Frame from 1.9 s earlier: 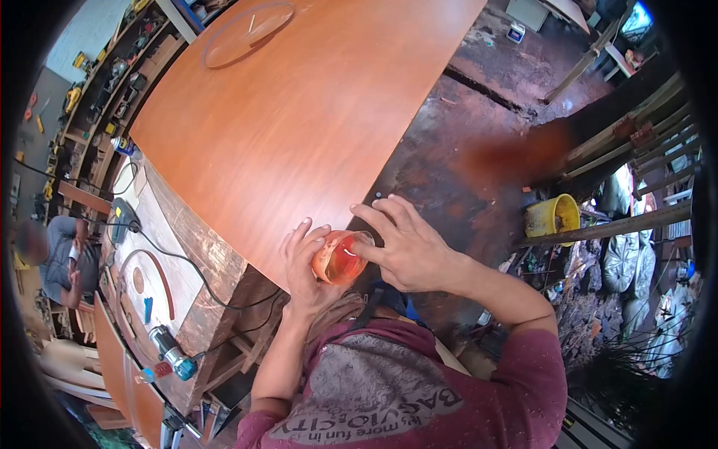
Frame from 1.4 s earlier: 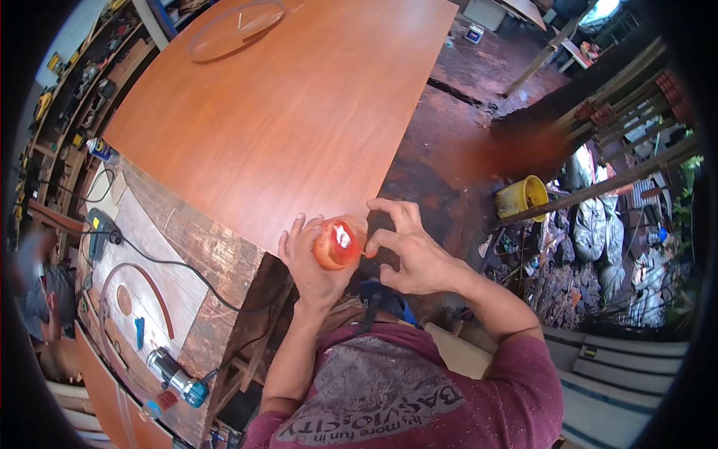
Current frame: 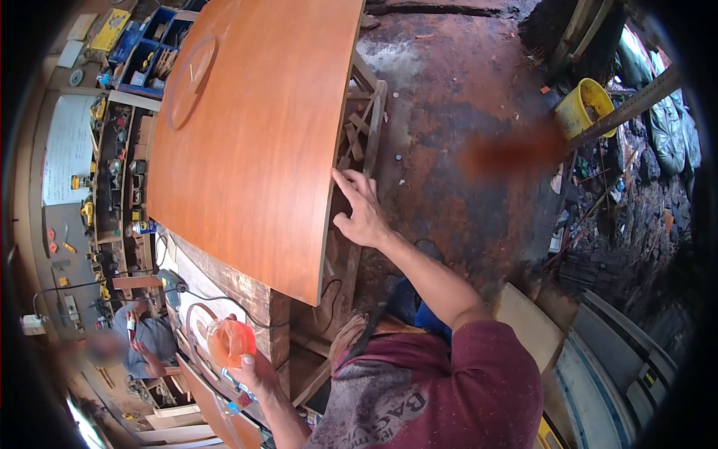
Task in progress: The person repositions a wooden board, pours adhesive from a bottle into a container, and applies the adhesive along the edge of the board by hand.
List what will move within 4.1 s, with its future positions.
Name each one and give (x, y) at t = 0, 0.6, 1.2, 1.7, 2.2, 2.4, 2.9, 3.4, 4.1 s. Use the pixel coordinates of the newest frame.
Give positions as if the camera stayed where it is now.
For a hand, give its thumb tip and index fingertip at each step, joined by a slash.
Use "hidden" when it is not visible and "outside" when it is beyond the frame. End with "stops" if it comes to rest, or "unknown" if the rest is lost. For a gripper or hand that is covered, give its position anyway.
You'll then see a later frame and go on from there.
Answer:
right hand: (345, 215)/(337, 169) (347, 258)/(331, 228) (356, 224)/(346, 190) (357, 245)/(337, 223) (347, 241)/(336, 206) (343, 276)/(325, 247) (350, 205)/(326, 189) (352, 184)/(331, 163) (343, 249)/(329, 209)

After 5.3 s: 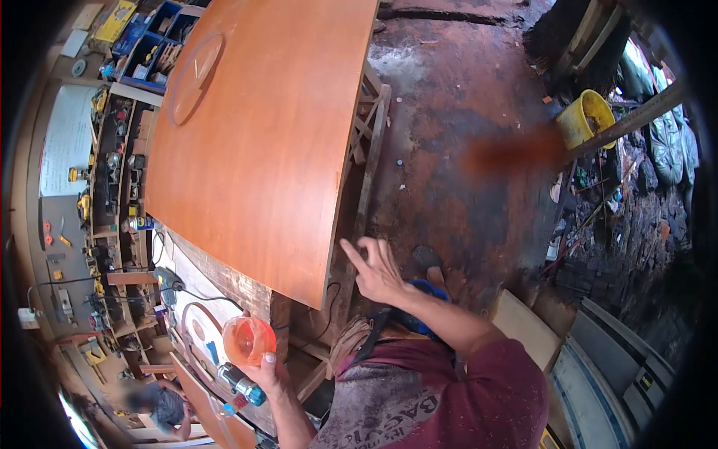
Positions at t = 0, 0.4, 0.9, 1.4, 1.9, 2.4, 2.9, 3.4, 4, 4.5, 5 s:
orange plastic adhesive cup: (249, 341) (303, 319) (310, 320) (313, 309) (251, 332) (238, 343) (239, 349) (242, 350) (250, 350) stops
left hand: (268, 354)/(229, 320) (329, 323)/(276, 304) (329, 314)/(282, 318) (328, 305)/(288, 307) (267, 331)/(239, 317) (254, 347)/(227, 330) (255, 353)/(224, 336) (261, 355)/(228, 335) (271, 356)/(233, 337) (276, 357)/(236, 336) (280, 356)/(238, 334)
right hand: (365, 271)/(346, 242) (359, 310)/(317, 306) (356, 325)/(322, 313) (352, 342)/(330, 326) (359, 287)/(344, 246) (345, 266)/(337, 228) (343, 264)/(335, 230) (341, 301)/(325, 272) (351, 288)/(338, 259) (353, 270)/(334, 246) (348, 303)/(328, 286)

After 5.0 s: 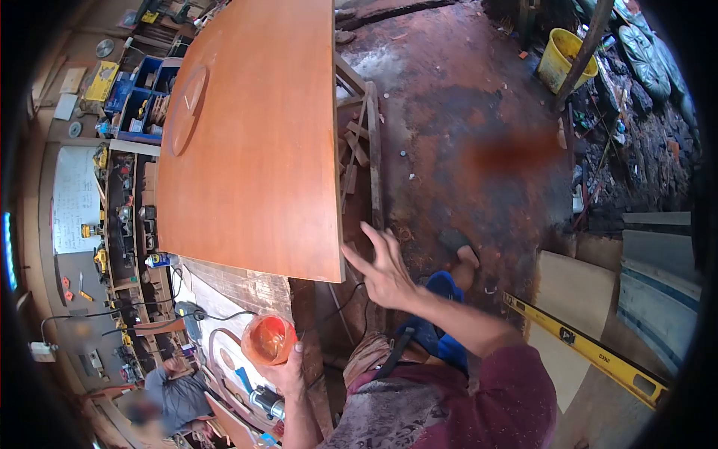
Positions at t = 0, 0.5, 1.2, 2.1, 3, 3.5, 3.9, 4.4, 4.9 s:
orange plastic adhesive cup: (269, 340) (278, 336) (275, 342) (251, 353) (278, 336) (264, 330) (240, 342) (231, 346) (241, 361)
left hand: (298, 343)/(248, 324) (310, 341)/(256, 324) (302, 337)/(239, 338) (269, 346)/(229, 354) (291, 330)/(255, 332) (291, 328)/(243, 325) (259, 336)/(223, 335) (248, 339)/(216, 337) (261, 366)/(224, 345)
right hand: (372, 272)/(344, 249) (366, 274)/(340, 240) (343, 340)/(286, 331) (294, 378)/(265, 360) (324, 372)/(297, 347) (312, 336)/(257, 284) (262, 392)/(218, 326) (375, 275)/(259, 237) (368, 280)/(353, 249)

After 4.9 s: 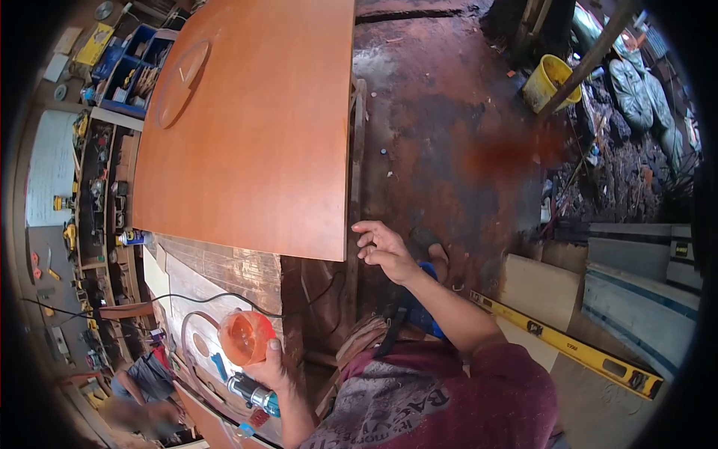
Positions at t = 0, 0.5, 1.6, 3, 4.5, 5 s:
orange plastic adhesive cup: (247, 338) (250, 354) (257, 357) (264, 361) (253, 350) (246, 350)
left hand: (272, 340)/(226, 322) (279, 359)/(227, 337) (286, 361)/(235, 340) (294, 365)/(244, 342) (280, 353)/(232, 334) (274, 350)/(226, 345)
right hand: (368, 260)/(356, 230) (362, 256)/(349, 224) (365, 293)/(357, 260) (366, 282)/(351, 259) (361, 232)/(356, 195) (405, 252)/(412, 215)

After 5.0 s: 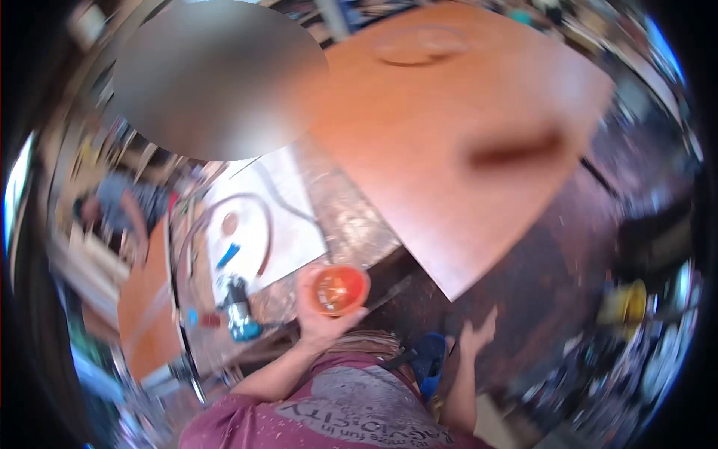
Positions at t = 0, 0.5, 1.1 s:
orange plastic adhesive cup: (339, 290) (282, 270) (240, 216)
left hand: (365, 312)/(323, 269) (302, 271)/(271, 268) (248, 212)/(231, 219)
right hand: (467, 324)/(495, 306) (557, 301)/(578, 282) (371, 295)/(375, 258)

